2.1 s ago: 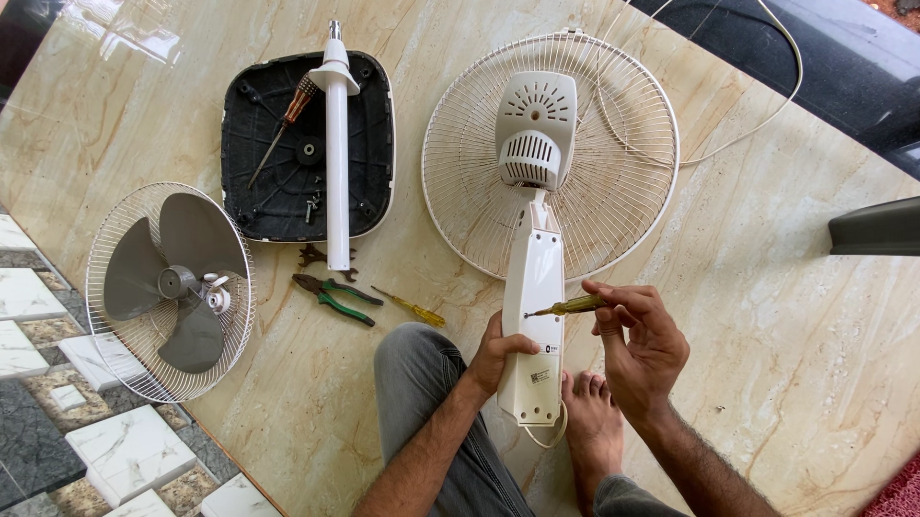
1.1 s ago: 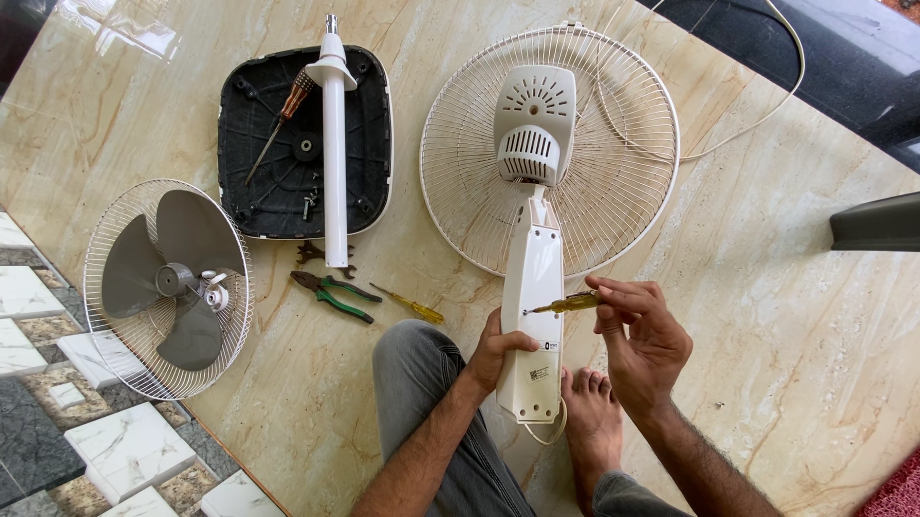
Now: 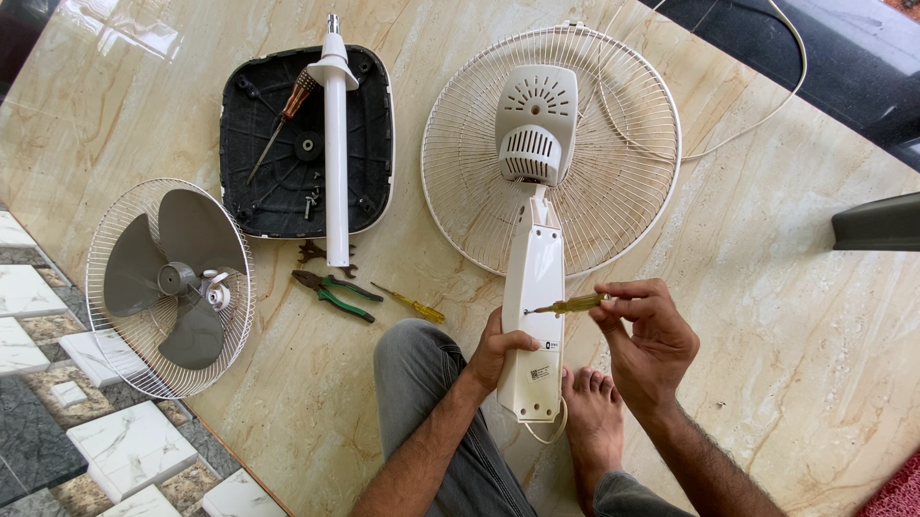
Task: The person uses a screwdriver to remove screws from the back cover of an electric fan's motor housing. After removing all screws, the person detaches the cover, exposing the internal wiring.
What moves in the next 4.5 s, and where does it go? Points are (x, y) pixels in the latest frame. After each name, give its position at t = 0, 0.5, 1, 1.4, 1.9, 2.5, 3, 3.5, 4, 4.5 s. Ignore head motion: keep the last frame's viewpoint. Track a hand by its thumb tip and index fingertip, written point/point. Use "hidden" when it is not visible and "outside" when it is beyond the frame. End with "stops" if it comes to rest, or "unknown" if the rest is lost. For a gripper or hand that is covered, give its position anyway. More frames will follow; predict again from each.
yellow tester screwdriver: (572, 304) (571, 301) (574, 302) (572, 304) (572, 302) (605, 297) (600, 303) (592, 306) stops
right hand: (594, 309)/(602, 307) (600, 301)/(607, 293) (607, 303)/(615, 289) (598, 305)/(610, 296) (599, 302)/(609, 293) (634, 291)/(650, 282) (619, 301)/(634, 289) (605, 306)/(622, 298) (595, 310)/(619, 311) (597, 304)/(618, 300)

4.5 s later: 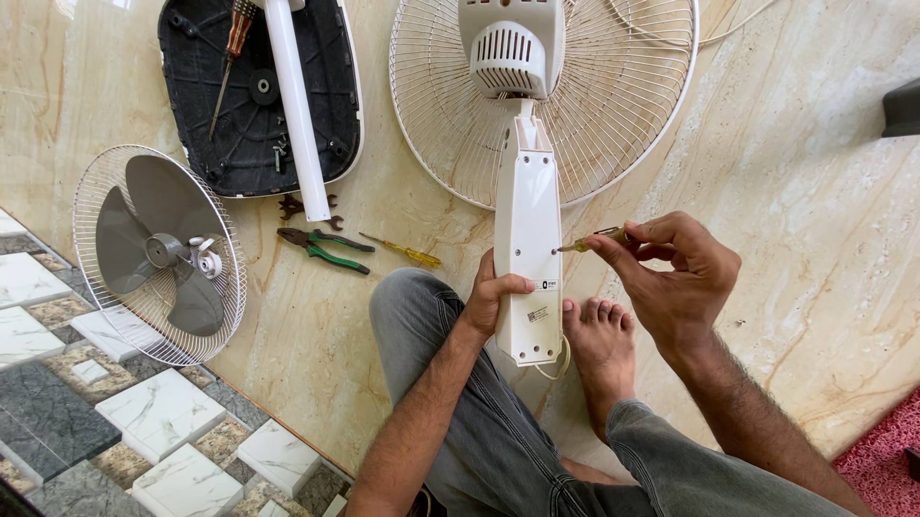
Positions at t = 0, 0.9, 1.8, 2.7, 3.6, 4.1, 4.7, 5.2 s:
right hand: (600, 238)/(625, 232) (605, 242)/(620, 231) (606, 242)/(617, 223) (619, 235)/(628, 226) (611, 240)/(623, 232) (625, 228)/(624, 222) stops

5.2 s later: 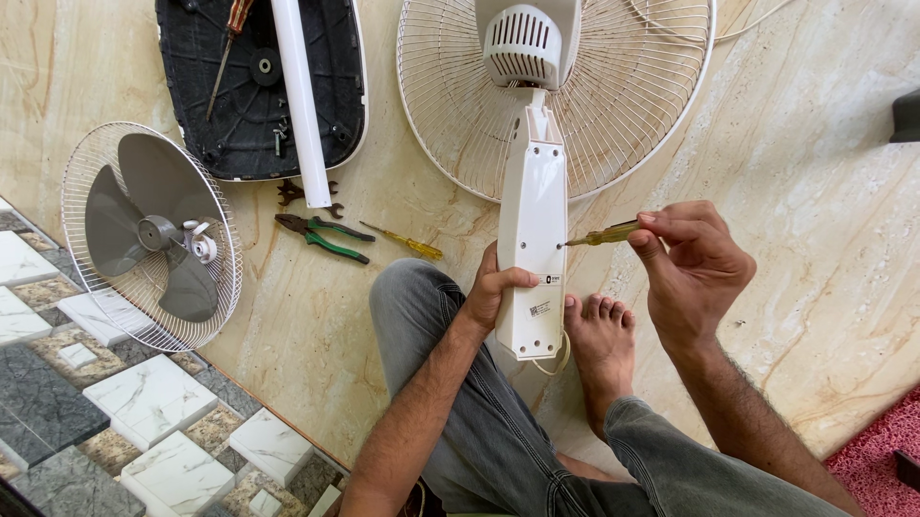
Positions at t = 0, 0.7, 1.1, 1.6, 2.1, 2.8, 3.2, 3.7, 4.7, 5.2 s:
right hand: (634, 228)/(645, 219) (628, 232)/(638, 223) (636, 222)/(634, 210) (636, 222)/(637, 214) (630, 228)/(636, 219) (654, 219)/(649, 208) (643, 222)/(650, 213) stops

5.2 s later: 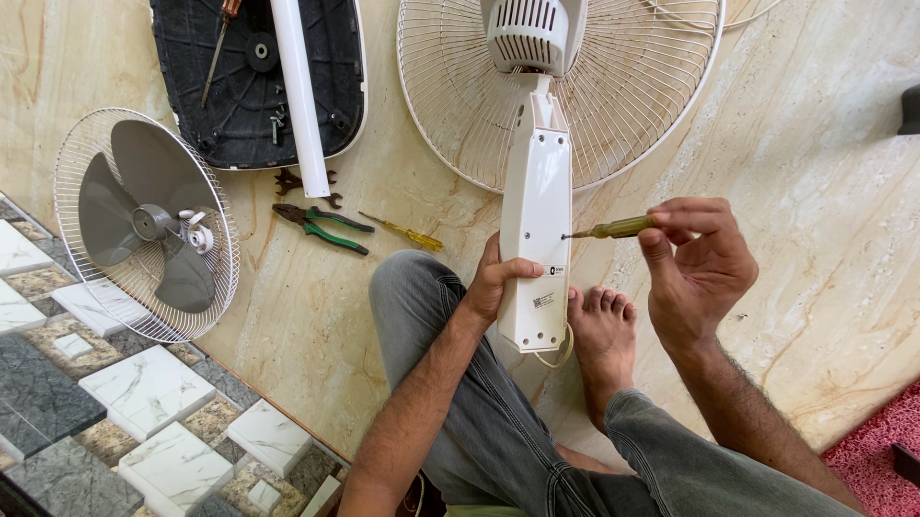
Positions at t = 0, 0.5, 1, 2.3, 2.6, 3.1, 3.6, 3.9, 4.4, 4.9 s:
yellow tester screwdriver: (615, 228) (621, 222) (620, 221) (619, 220) (621, 221) (637, 225) (590, 322) (582, 330) (576, 339) (568, 343)
right hand: (650, 224)/(657, 215) (662, 218)/(666, 207) (651, 221)/(661, 211) (642, 229)/(657, 207) (648, 220)/(657, 203) (671, 224)/(685, 205) (617, 326)/(619, 297) (606, 340)/(611, 311) (596, 352)/(601, 324) (586, 359)/(590, 332)

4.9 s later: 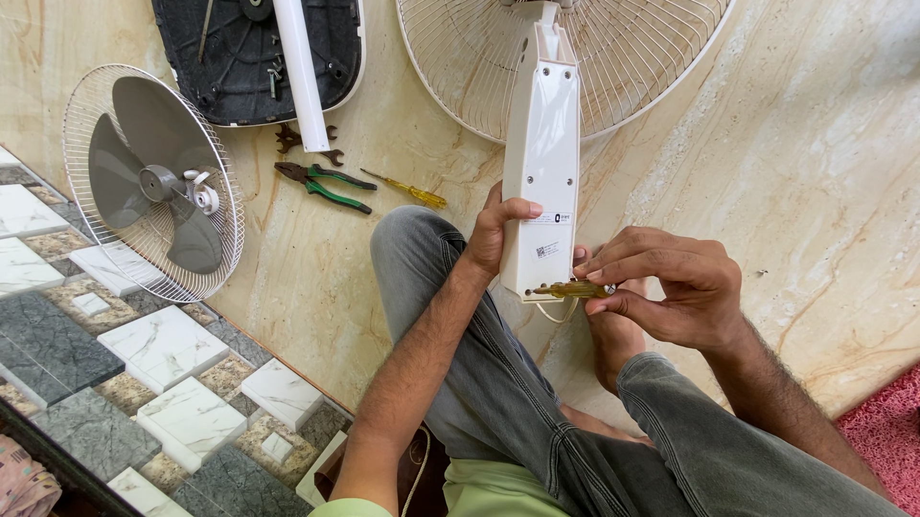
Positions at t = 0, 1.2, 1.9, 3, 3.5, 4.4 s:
yellow tester screwdriver: (574, 290) (608, 271) (611, 233) (590, 223) (586, 224) (584, 229)
white fan body with motor housing and rear grille: (549, 52) (547, 48) outside stops
left hand: (532, 207)/(563, 180) (522, 207)/(542, 177) (539, 129)/(551, 107) (531, 198)/(536, 168) stops
right hand: (591, 307)/(596, 278) (623, 292)/(651, 259) (642, 213)/(637, 200) (613, 231)/(625, 201) (603, 235)/(619, 201) (594, 246)/(608, 212)

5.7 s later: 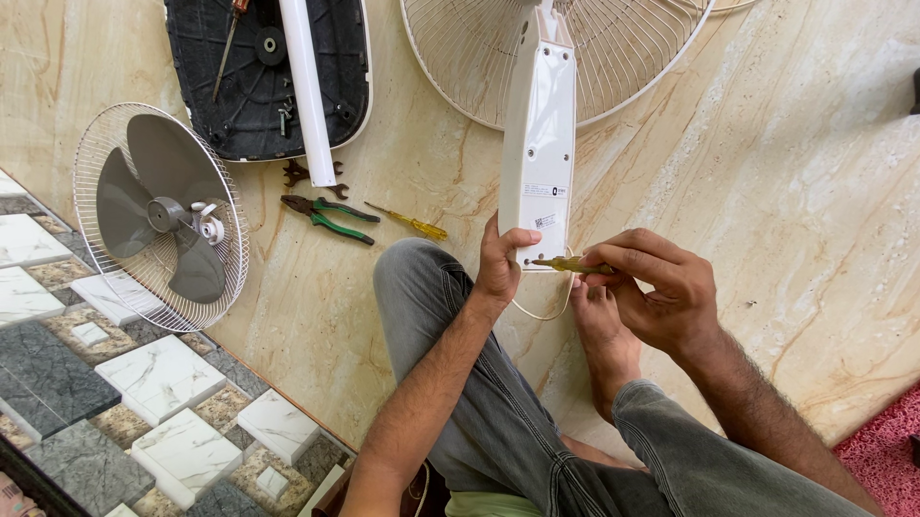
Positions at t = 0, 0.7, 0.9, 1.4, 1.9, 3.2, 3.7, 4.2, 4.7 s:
right hand: (591, 267)/(589, 254) (570, 281)/(582, 246) (579, 270)/(591, 245) (589, 264)/(593, 247) (581, 277)/(592, 257) (583, 287)/(597, 256) (582, 306)/(594, 276) (601, 268)/(605, 256) (599, 270)/(608, 256)

